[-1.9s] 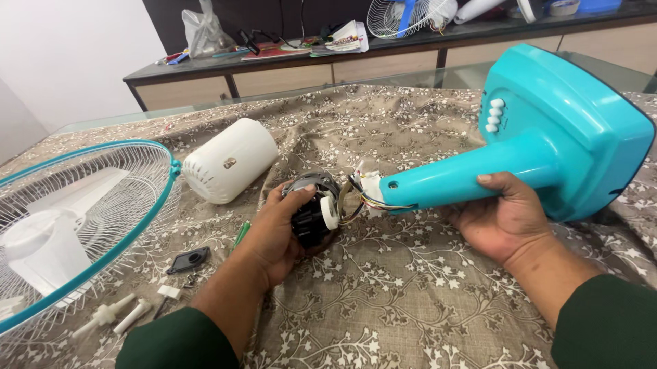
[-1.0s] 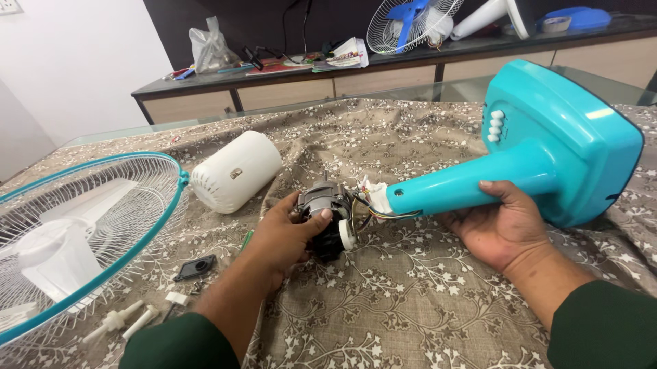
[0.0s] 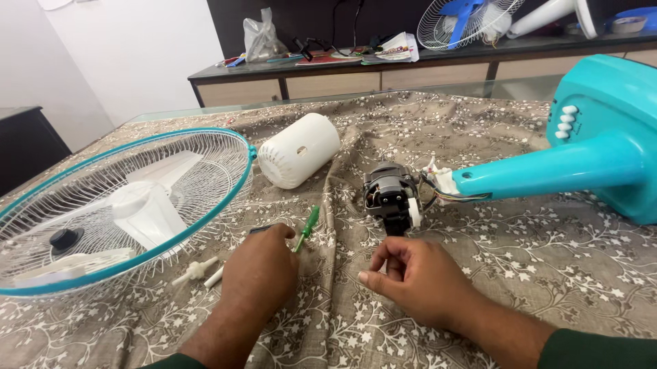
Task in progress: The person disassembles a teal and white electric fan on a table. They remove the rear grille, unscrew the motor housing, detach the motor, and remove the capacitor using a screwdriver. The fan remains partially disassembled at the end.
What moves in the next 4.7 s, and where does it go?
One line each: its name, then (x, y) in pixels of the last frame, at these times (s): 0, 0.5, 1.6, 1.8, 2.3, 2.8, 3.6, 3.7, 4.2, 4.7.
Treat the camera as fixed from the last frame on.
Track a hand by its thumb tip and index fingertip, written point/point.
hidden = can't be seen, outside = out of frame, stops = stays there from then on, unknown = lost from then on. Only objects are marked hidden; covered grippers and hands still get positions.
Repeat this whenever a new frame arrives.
green screwdriver: (307, 229) (307, 229) (479, 109) (469, 112) (459, 135) (457, 134) (449, 142) stops
left hand: (292, 255)/(290, 236) (297, 260)/(282, 238) (456, 128)/(457, 122) (446, 147)/(447, 145) (451, 154)/(448, 149) (441, 112)/(452, 107) (465, 110)/(478, 99) (463, 115)/(474, 106) (468, 120)/(467, 112) (478, 113)/(478, 102)
right hand: (364, 278)/(381, 276) (365, 285)/(378, 284) (492, 91)/(483, 95) (481, 91)/(470, 92) (471, 121)/(458, 113) (472, 122)/(453, 116) (467, 140)/(456, 138) (466, 141)/(457, 136) (463, 151)/(457, 138) (464, 146)/(458, 138)

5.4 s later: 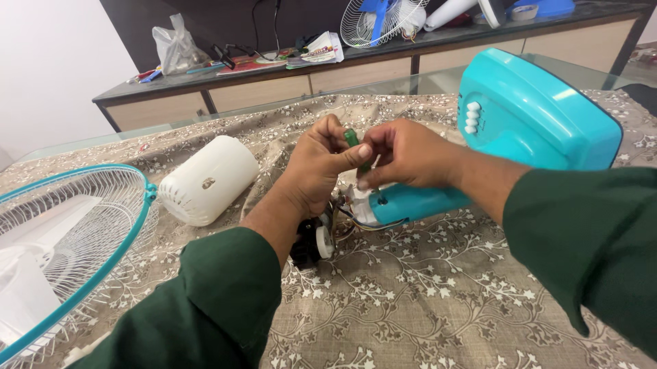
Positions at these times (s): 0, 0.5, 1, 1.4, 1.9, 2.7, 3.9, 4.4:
green screwdriver: (362, 164) (368, 162) (372, 163) (371, 161) (370, 163) (368, 163) (367, 169) (402, 144)
left hand: (366, 148)/(344, 140) (365, 144)/(375, 130) (363, 147)/(378, 132) (354, 146)/(369, 129) (355, 143)/(371, 131) (346, 137)/(364, 127) (366, 148)/(362, 141) (354, 113)/(360, 115)
right hand: (367, 184)/(360, 167) (374, 176)/(357, 165) (376, 176)/(360, 169) (377, 171)/(364, 166) (376, 167)/(361, 170) (375, 172)/(361, 169) (370, 176)/(359, 171) (393, 150)/(390, 150)

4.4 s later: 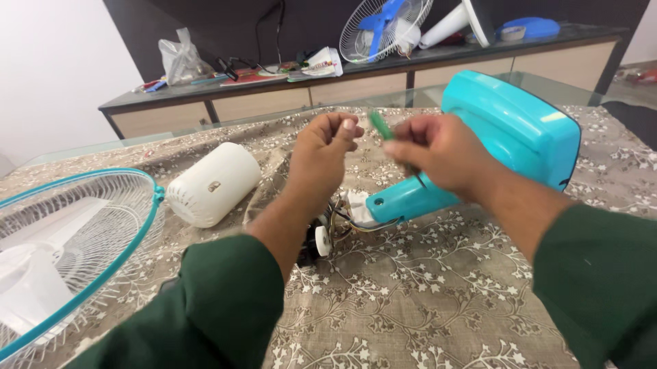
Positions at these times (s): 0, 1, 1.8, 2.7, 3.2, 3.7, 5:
teal fan base and neck: (497, 146) (494, 152) (484, 153) (478, 150) (484, 149) (479, 153) (479, 152)
green screwdriver: (396, 147) (445, 271) (445, 271) (445, 271) (445, 271) (445, 271) (440, 241)
left hand: (354, 117)/(359, 120) (384, 232)/(393, 217) (384, 221)/(388, 213) (381, 226)/(389, 214) (385, 226)/(391, 215) (385, 221)/(386, 214) (377, 215)/(379, 212)
right hand: (388, 151)/(385, 151) (396, 208)/(388, 180) (391, 208)/(385, 190) (376, 208)/(380, 192) (379, 196)/(384, 185) (395, 214)/(386, 186) (415, 232)/(408, 212)

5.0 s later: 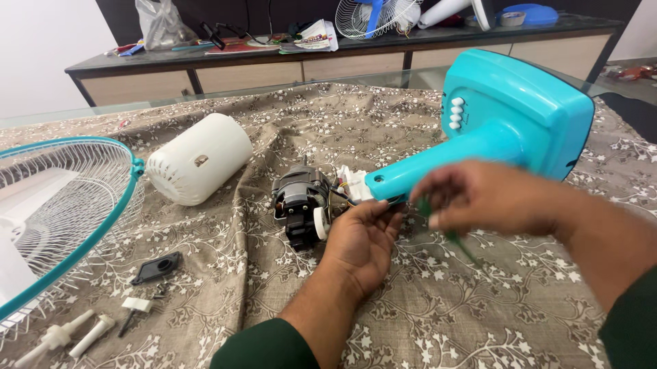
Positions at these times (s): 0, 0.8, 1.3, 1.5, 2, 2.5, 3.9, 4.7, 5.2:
teal fan base and neck: (493, 138) (497, 128) (504, 129) (500, 128) (505, 125) (502, 132) (505, 130) (510, 142) (510, 142)
green screwdriver: (448, 232) (373, 133) (371, 135) (372, 137) (369, 137) (370, 146) (403, 132) (393, 133) (469, 230)
left hand: (381, 202)/(383, 199) (388, 210)/(390, 194) (378, 201)/(384, 192) (379, 201)/(382, 192) (383, 204)/(387, 195) (384, 201)/(391, 198) (392, 218)/(397, 201) (390, 219)/(397, 203) (421, 243)/(415, 230)
right hand: (425, 222)/(416, 200) (371, 128)/(364, 92) (358, 133)/(351, 106) (360, 120)/(355, 100) (361, 146)/(351, 115) (362, 161)/(353, 124) (385, 151)/(380, 134) (382, 143)/(389, 143) (461, 241)/(467, 228)

